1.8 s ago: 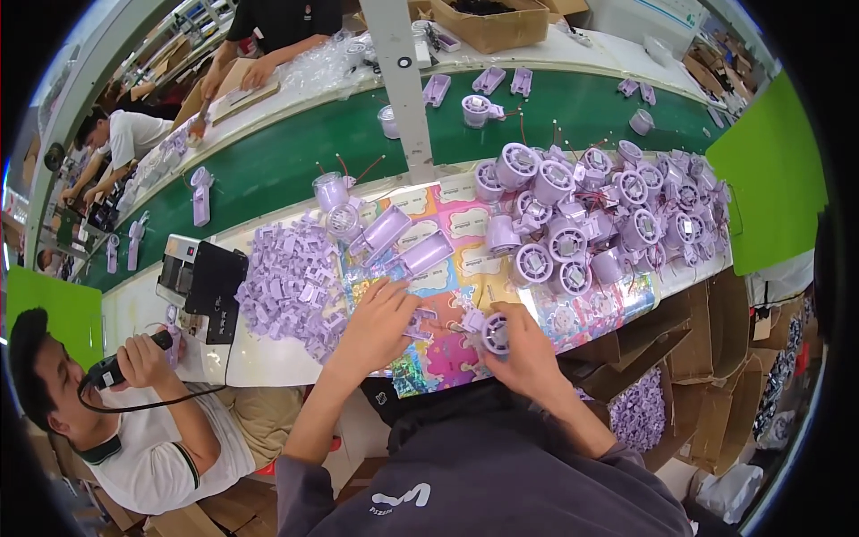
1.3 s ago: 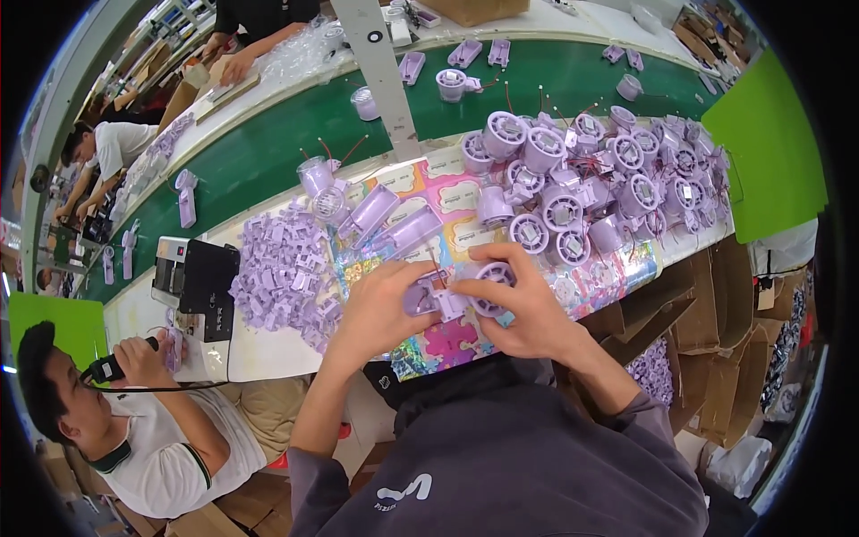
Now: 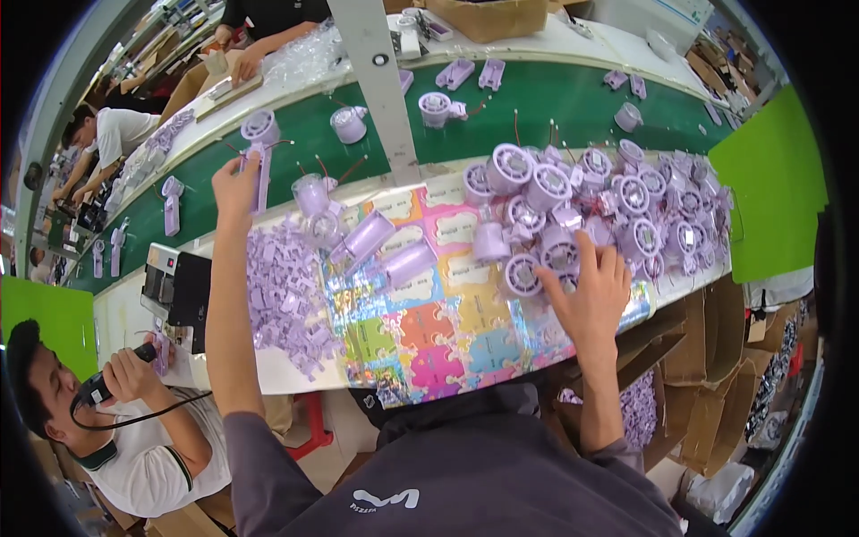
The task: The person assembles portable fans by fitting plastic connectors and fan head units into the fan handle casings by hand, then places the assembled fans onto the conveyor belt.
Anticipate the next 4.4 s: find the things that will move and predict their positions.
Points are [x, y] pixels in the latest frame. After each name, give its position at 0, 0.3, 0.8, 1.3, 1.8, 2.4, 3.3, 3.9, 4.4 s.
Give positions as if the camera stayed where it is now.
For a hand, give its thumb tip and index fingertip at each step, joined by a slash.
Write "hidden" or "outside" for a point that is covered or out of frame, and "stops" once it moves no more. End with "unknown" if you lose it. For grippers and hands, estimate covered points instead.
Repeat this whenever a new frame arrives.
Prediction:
purple fan head: [260, 129] [270, 134] [245, 144] stops
purple fan head: [348, 125] [348, 125] [325, 116] [228, 272] [309, 390] [350, 368] [404, 360] [371, 357] [456, 300]
small purple connector: hidden hidden hidden hidden [379, 306] [387, 331] [430, 327] [374, 322] [449, 282]
left hand: [256, 154]/[253, 159] [266, 158]/[256, 165] [343, 140]/[329, 123] [268, 267]/[254, 232] [305, 385]/[311, 351] [337, 331]/[370, 326] [422, 336]/[419, 323] [368, 328]/[367, 320] [315, 124]/[304, 112]
right hand: [547, 270]/[580, 233] [534, 281]/[572, 241] [543, 277]/[581, 242] [361, 363]/[346, 338] [379, 317]/[363, 297] [398, 354]/[381, 338] [432, 336]/[451, 282] [402, 355]/[416, 309] [429, 324]/[456, 280]

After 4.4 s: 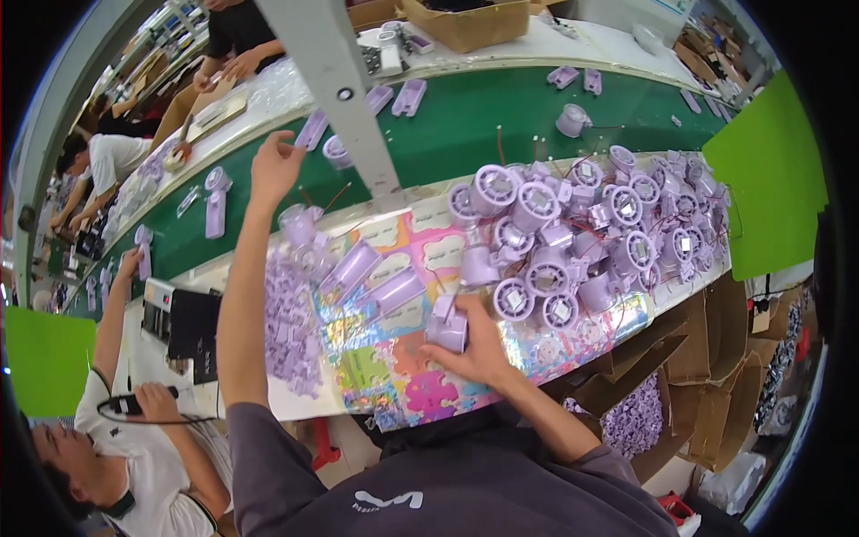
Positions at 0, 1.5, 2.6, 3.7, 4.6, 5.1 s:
purple fan head: [447, 329] [440, 352] [436, 359] [233, 184] stops
purple handle casing: [311, 130] [368, 385] [385, 368] [236, 220] stops
purple fan head: [338, 150] [338, 150] [338, 150] [338, 150] [371, 313] [400, 362]
small purple connector: [443, 306] hidden [409, 360] hidden hidden hidden
left hand: [303, 149]/[291, 136] [389, 414]/[357, 370] [407, 380]/[403, 345] [241, 183]/[226, 165] [389, 311]/[370, 281] [418, 344]/[409, 321]
right hand: [425, 349]/[450, 303] [435, 362]/[439, 312] [456, 363]/[408, 348] [420, 345]/[420, 330] [416, 317]/[419, 288] [427, 342]/[427, 328]

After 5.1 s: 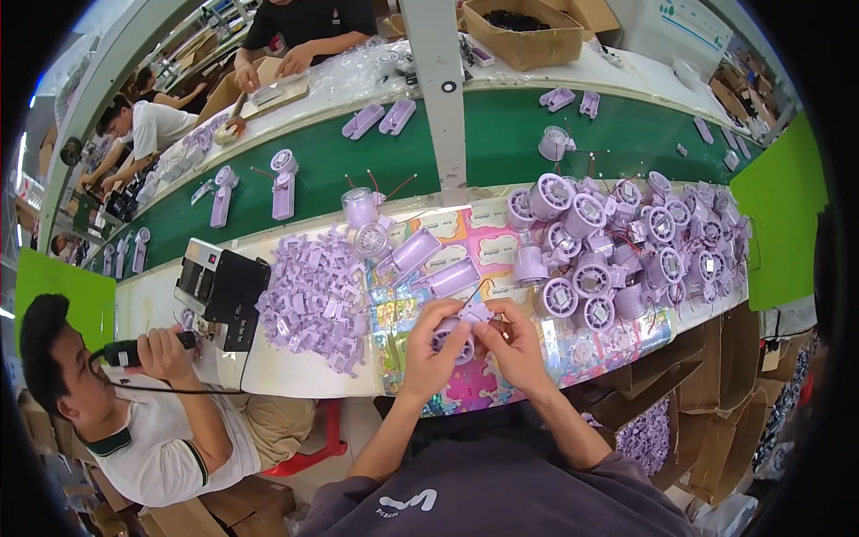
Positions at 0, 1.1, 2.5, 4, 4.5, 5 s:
purple fan head: [454, 341] [475, 361] [466, 348] [513, 355] [502, 354] [498, 356]
purple handle casing: [362, 121] [362, 121] [427, 243] [431, 361] [449, 364] [447, 365]
purple handle casing: [397, 117] [397, 117] [456, 251] [453, 239] stops
left hand: [468, 329]/[462, 306] [373, 145]/[369, 141] [439, 259]/[427, 256] [422, 374]/[441, 338] [453, 382]/[456, 335] [464, 382]/[469, 345]
right hand: [477, 327]/[478, 315] [482, 329]/[487, 324] [483, 323]/[490, 308] [505, 371]/[505, 333] [511, 372]/[486, 344] [515, 369]/[489, 353]

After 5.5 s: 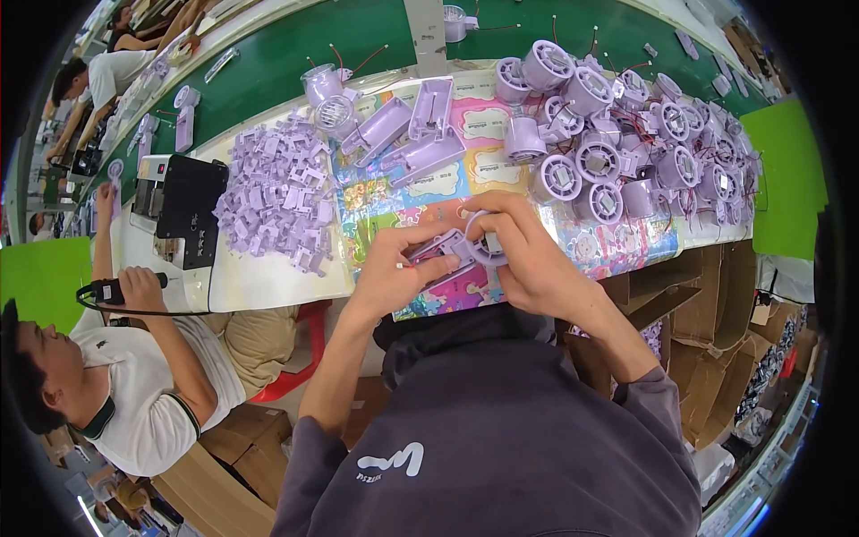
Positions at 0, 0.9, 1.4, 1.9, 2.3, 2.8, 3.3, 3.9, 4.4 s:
purple fan head: [489, 238] [307, 10] [303, 22] [283, 25] stops
purple handle casing: [432, 252] [296, 54] [292, 60] [272, 60] stops
purple fan head: [455, 24] [455, 24] [455, 24] [455, 24] [416, 43] [369, 36] [318, 218] [370, 224] [411, 236]
small purple connector: hidden hidden hidden hidden hidden hidden hidden [437, 102] [451, 220]
left hand: [454, 263]/[453, 227] [298, 35]/[299, 41] [296, 44]/[291, 48] [427, 41]/[432, 27] [413, 50]/[411, 34] [386, 60]/[367, 22] [357, 239]/[341, 206] [407, 253]/[421, 234] [423, 257]/[401, 210]
right hand: [515, 259]/[478, 234] [462, 235]/[459, 210] [463, 230]/[462, 209] [462, 227]/[461, 210] [467, 223]/[465, 205] [464, 219]/[461, 204] [367, 201]/[359, 190] [442, 116]/[441, 96] [463, 226]/[459, 196]

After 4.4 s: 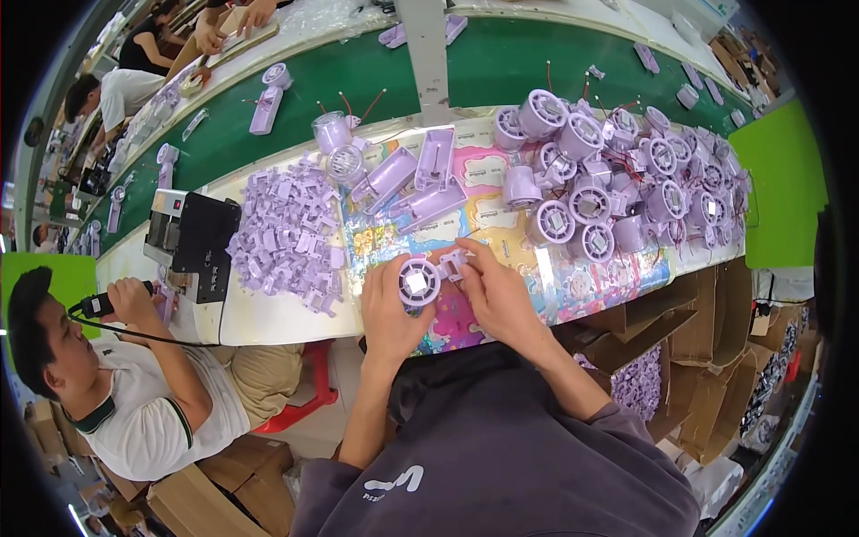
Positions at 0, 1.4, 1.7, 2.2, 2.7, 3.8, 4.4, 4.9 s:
purple fan head: [417, 282] [458, 286] [542, 277] [579, 274] [559, 265] [526, 277] [491, 206] [280, 69]
purple handle casing: [435, 158] [435, 158] [435, 158] [478, 210] [476, 250] [447, 270] [410, 222] [272, 112]
small purple connector: [454, 264] [452, 254] [543, 241] [526, 253] [495, 252] hidden hidden hidden
left hand: [428, 299]/[407, 255] [427, 270]/[428, 245] [396, 183]/[446, 143] [471, 232]/[475, 183] [477, 279]/[486, 223] [456, 294]/[457, 247] [415, 238]/[420, 203] [271, 95]/[272, 106]
right hand: [465, 270]/[461, 242] [466, 317]/[476, 267] [508, 290]/[535, 244] [533, 289]/[573, 234] [541, 282]/[540, 221] [525, 288]/[495, 248] [494, 285]/[491, 234] [485, 290]/[487, 279]

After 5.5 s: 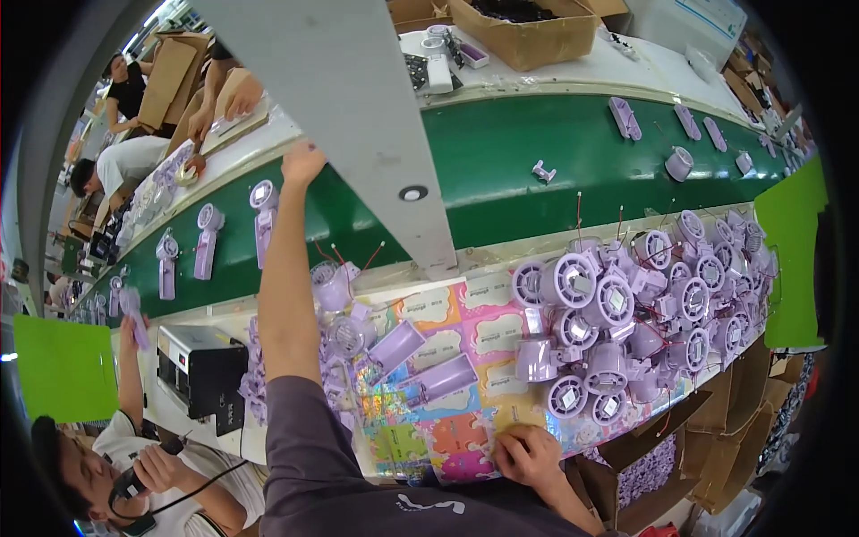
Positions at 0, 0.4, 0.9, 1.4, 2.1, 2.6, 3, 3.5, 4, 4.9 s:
purple handle casing: [344, 222] [333, 181] [396, 383] hidden hidden [415, 374] stops
purple handle casing: [377, 180] [353, 175] [413, 373] [440, 365] [440, 365] [440, 365] [440, 365] [442, 364] [453, 365] [434, 444]
purple fan head: [604, 369] [604, 369] [604, 369] [604, 369] [604, 369] [604, 369] [602, 366] [614, 356] [532, 457] [524, 451]
small purple connector: [544, 172] [544, 172] [544, 172] [544, 172] [494, 349] [448, 453] hidden hidden hidden hidden
left hand: [328, 146]/[314, 136] [345, 154]/[345, 157] [368, 358]/[360, 337] [512, 273]/[510, 260] [526, 230]/[527, 205] [445, 435]/[444, 425] [410, 411]/[401, 383] [436, 385]/[423, 351] [452, 390]/[456, 380] [441, 451]/[416, 419]
right hand: [503, 443]/[502, 438] [502, 443]/[502, 438] [499, 436]/[502, 431] [494, 440]/[497, 433] [489, 446]/[494, 435] [508, 443]/[510, 439] [590, 371]/[628, 344] [596, 366]/[632, 332] [545, 472]/[539, 454] [519, 463]/[518, 434]

